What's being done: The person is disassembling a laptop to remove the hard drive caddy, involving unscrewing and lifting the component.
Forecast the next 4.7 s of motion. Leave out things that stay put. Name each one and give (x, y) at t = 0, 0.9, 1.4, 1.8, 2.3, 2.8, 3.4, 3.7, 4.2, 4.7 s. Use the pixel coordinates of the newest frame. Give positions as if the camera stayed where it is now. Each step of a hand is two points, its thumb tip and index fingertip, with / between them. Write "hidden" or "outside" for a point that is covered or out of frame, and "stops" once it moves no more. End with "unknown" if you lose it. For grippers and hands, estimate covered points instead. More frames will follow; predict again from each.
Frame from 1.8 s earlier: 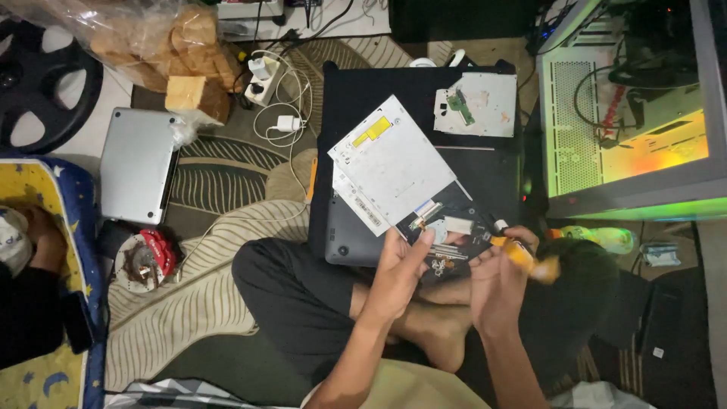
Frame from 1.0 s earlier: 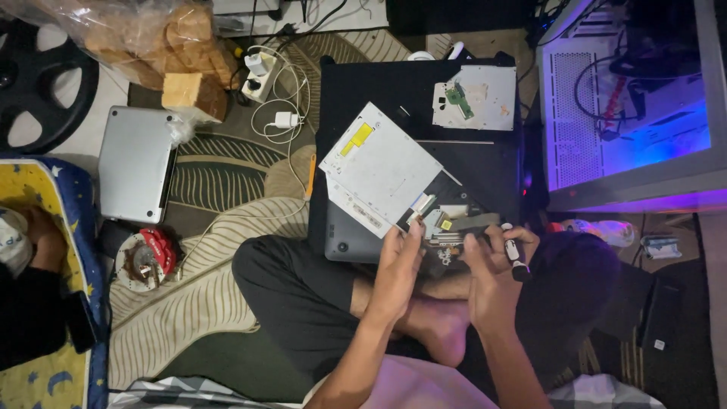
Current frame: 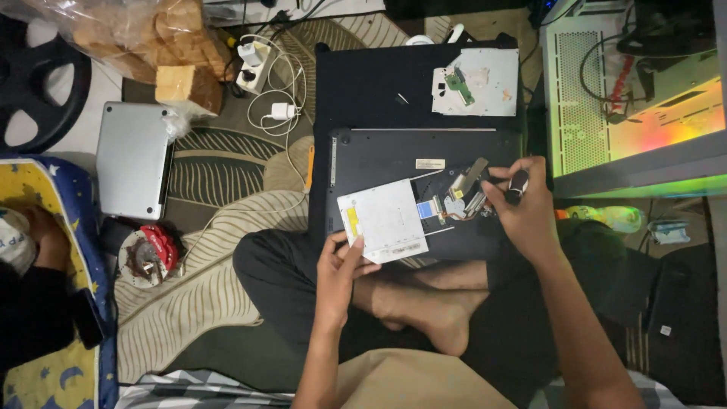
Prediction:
opened silver optical drive with yellow label: (409, 212) (429, 243) (429, 246) (432, 244) (435, 227) stops
black and white screwdriver: (518, 185) (464, 185) (476, 174) (490, 179) (495, 207) (485, 208) (482, 208) stops
left hand: (360, 242)/(358, 234) (398, 319)/(412, 319) (406, 222)/(411, 206) (437, 225)/(439, 193) (434, 206)/(423, 177) (434, 203)/(421, 179) (428, 197)/(422, 179) (431, 201)/(421, 179) (433, 199)/(421, 178) (422, 194)/(422, 174)
right hand: (486, 187)/(512, 175) (434, 185)/(455, 178) (451, 166)/(473, 159) (469, 166)/(489, 166) (468, 193)/(492, 195) (456, 205)/(484, 200) (454, 203)/(481, 200) (452, 203)/(479, 200) (448, 201)/(478, 198) (446, 201)/(477, 196)

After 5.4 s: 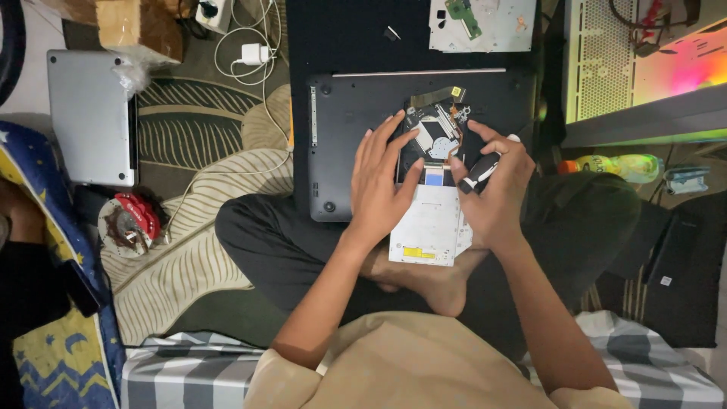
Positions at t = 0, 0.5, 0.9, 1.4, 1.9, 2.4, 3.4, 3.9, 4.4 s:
black and white screwdriver: (484, 169) (487, 167) (486, 167) (487, 166) (484, 166) (491, 167) (525, 158) stops
right hand: (453, 159)/(485, 156) (459, 168)/(487, 159) (464, 165)/(487, 157) (464, 159)/(486, 154) (457, 161)/(484, 155) (460, 159)/(489, 154) (530, 157)/(512, 137) (521, 150)/(511, 138) (519, 150)/(510, 138)

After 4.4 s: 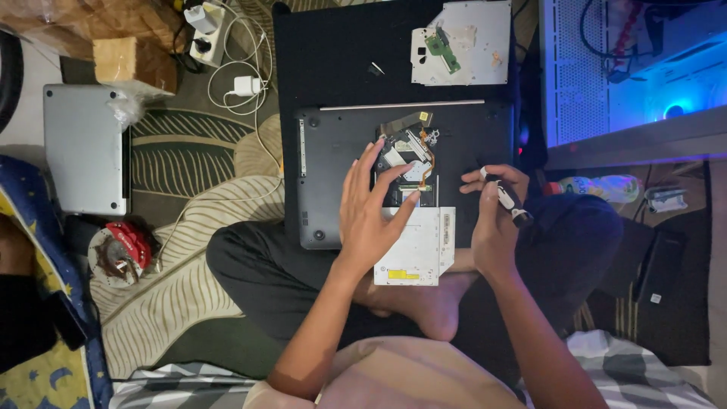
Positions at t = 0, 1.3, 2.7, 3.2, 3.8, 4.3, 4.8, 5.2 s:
black and white screwdriver: (503, 194) (502, 194) (531, 96) (516, 85) (511, 86) (523, 90) (473, 211) (469, 214)
left hand: (418, 194)/(411, 169) (418, 194)/(409, 171) (413, 192)/(395, 162) (411, 190)/(397, 162) (411, 191)/(397, 165) (393, 186)/(392, 160) (414, 208)/(406, 189) (409, 204)/(404, 198)
right hand: (497, 184)/(489, 170) (494, 187)/(487, 172) (519, 85)/(520, 84) (501, 76)/(506, 76) (501, 79)/(504, 77) (507, 80)/(514, 78) (462, 203)/(459, 202) (455, 210)/(448, 210)

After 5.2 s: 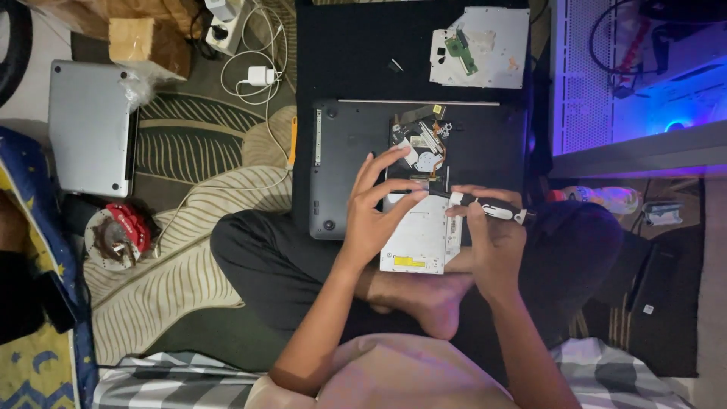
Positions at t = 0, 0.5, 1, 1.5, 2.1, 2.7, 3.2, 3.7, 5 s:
black and white screwdriver: (487, 207) (487, 202) (492, 189) (477, 187) (458, 186) (474, 175) (466, 179) (468, 179) (484, 182)
left hand: (428, 195)/(424, 188) (425, 198)/(424, 193) (429, 200)/(427, 194) (429, 188)/(424, 174) (404, 170)/(411, 152) (427, 164)/(421, 149) (426, 163)/(417, 155) (428, 164)/(410, 115) (436, 162)/(418, 135)
right hand: (474, 202)/(466, 203) (475, 197)/(478, 194) (467, 190)/(471, 190) (459, 185)/(458, 174) (446, 188)/(440, 178) (461, 177)/(459, 165) (451, 181)/(452, 169) (452, 180)/(451, 169) (470, 183)/(468, 171)

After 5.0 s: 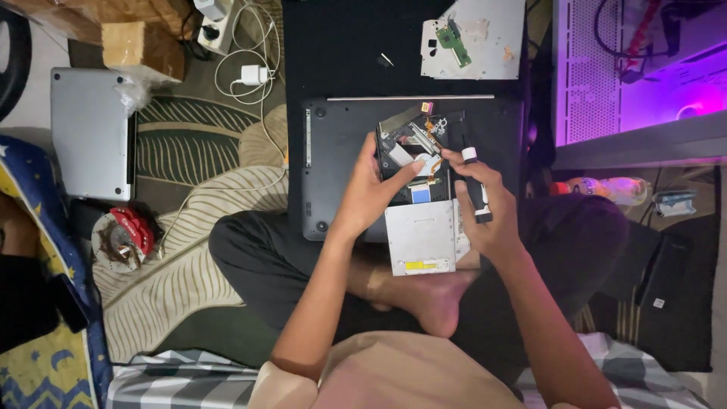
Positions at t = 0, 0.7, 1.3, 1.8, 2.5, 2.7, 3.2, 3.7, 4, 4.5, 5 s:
opened silver optical drive with yellow label: (423, 198) (422, 197) (422, 200) (418, 207) (406, 209) stops
black and white screwdriver: (475, 182) (475, 180) (479, 176) (510, 180) (492, 160) (482, 167) (478, 170) (469, 174) (467, 171) (466, 178) (463, 176)
left hand: (424, 162)/(406, 134) (429, 170)/(403, 132) (427, 171)/(403, 135) (435, 177)/(396, 124) (425, 177)/(397, 113) stops
right hand: (460, 183)/(458, 171) (460, 183)/(457, 171) (458, 176)/(465, 164) (497, 172)/(500, 161) (473, 175)/(499, 147) (467, 178)/(503, 150) (463, 183)/(513, 158) (447, 185)/(503, 162) (456, 184)/(512, 152) (466, 192)/(511, 174) (439, 187)/(496, 166)

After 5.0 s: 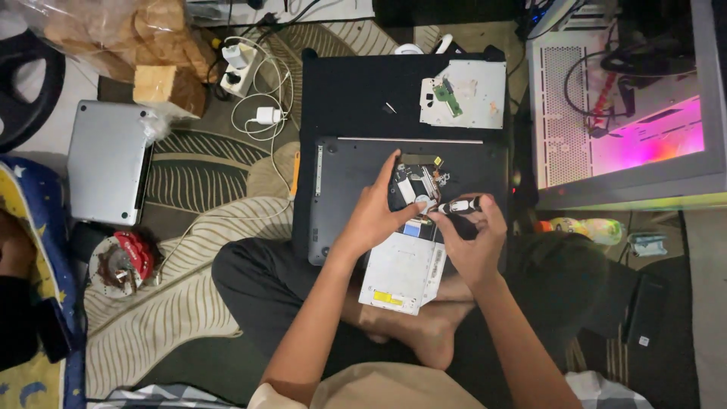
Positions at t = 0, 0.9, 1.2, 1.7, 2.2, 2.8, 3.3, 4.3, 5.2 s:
right hand: (438, 216)/(488, 197) (446, 215)/(485, 189) (440, 215)/(491, 199) (456, 216)/(497, 196) (453, 218)/(496, 201) (445, 211)/(493, 187) (460, 222)/(491, 202) (456, 223)/(485, 204) (456, 216)/(487, 187)

